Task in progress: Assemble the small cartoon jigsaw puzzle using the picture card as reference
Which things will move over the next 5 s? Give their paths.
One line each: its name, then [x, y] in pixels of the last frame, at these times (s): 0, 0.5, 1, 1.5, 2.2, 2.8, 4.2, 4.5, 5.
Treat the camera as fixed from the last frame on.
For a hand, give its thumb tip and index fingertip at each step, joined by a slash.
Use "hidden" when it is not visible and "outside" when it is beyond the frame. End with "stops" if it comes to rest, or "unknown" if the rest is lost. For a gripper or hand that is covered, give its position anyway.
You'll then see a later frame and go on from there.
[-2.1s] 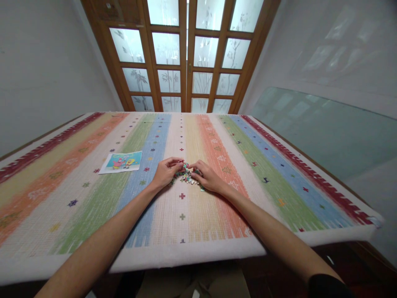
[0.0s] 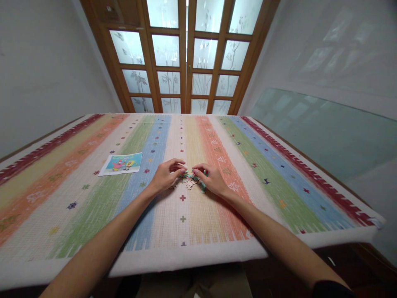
pile of small jigsaw pieces: [189, 178] [186, 178] [187, 179] [188, 179] [195, 180] [197, 180] [196, 180] [197, 180] [200, 181]
left hand: [186, 172]/[186, 166] [173, 176]/[174, 175] [173, 170]/[173, 170] [173, 167]/[175, 164] [186, 181]/[189, 178] [189, 181]/[194, 172] [180, 168]/[182, 170] [178, 170]/[184, 170] [187, 178]/[194, 175]
right hand: [194, 171]/[191, 173] [196, 173]/[193, 173] [200, 183]/[196, 177] [201, 175]/[198, 177] [205, 184]/[202, 178] [202, 171]/[195, 168] [209, 187]/[210, 183] [209, 179]/[209, 181] [209, 182]/[206, 181]

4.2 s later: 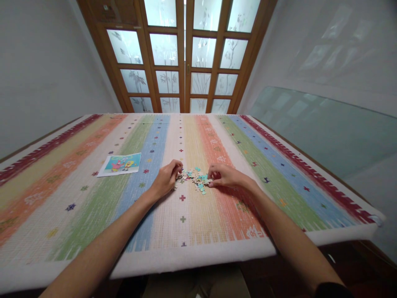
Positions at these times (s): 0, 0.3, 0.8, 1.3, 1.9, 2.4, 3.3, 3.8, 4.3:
left hand: [179, 168]/[182, 170] [177, 170]/[183, 170] [187, 177]/[194, 174] [199, 188]/[203, 178] [195, 179]/[197, 174] [193, 178]/[194, 177] [192, 180]/[196, 178] [188, 177]/[192, 178] [181, 175]/[180, 175]
right hand: [209, 186]/[210, 182] [209, 178]/[208, 181] [209, 182]/[206, 180] [203, 178]/[203, 177] [197, 175]/[198, 174] [200, 174]/[198, 175] [204, 191]/[208, 188] [209, 178]/[208, 176] [208, 177]/[210, 178]

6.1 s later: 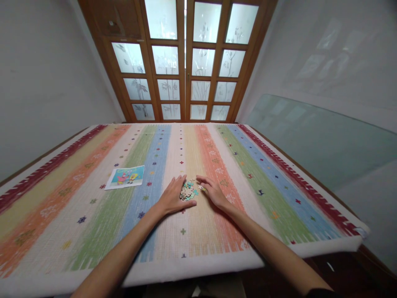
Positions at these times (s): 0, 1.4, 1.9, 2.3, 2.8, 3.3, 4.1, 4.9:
pile of small jigsaw pieces: [189, 190] [177, 189] [154, 174] [150, 168] [152, 173] [153, 173] [158, 171] [158, 171]
left hand: [195, 203]/[188, 176] [147, 181]/[147, 176] [142, 182]/[144, 179] [139, 182]/[143, 179] [140, 182]/[142, 178] [140, 182]/[142, 179] [165, 185]/[168, 177] [183, 204]/[188, 189]
right hand: [200, 183]/[194, 179] [168, 196]/[167, 183] [148, 178]/[149, 169] [145, 173]/[146, 165] [148, 176]/[147, 167] [149, 177]/[149, 172] [202, 183]/[199, 173] [197, 203]/[193, 189]

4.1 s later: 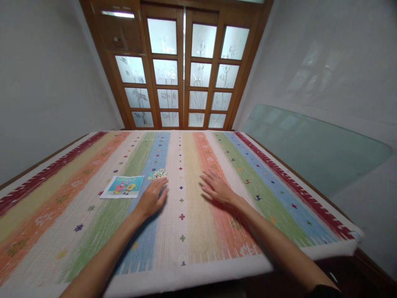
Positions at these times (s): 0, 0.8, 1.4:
left hand: [166, 190]/[169, 183] [183, 210]/[188, 194] [183, 210]/[188, 196]
right hand: [202, 189]/[198, 179] [197, 208]/[192, 195] [199, 208]/[194, 195]

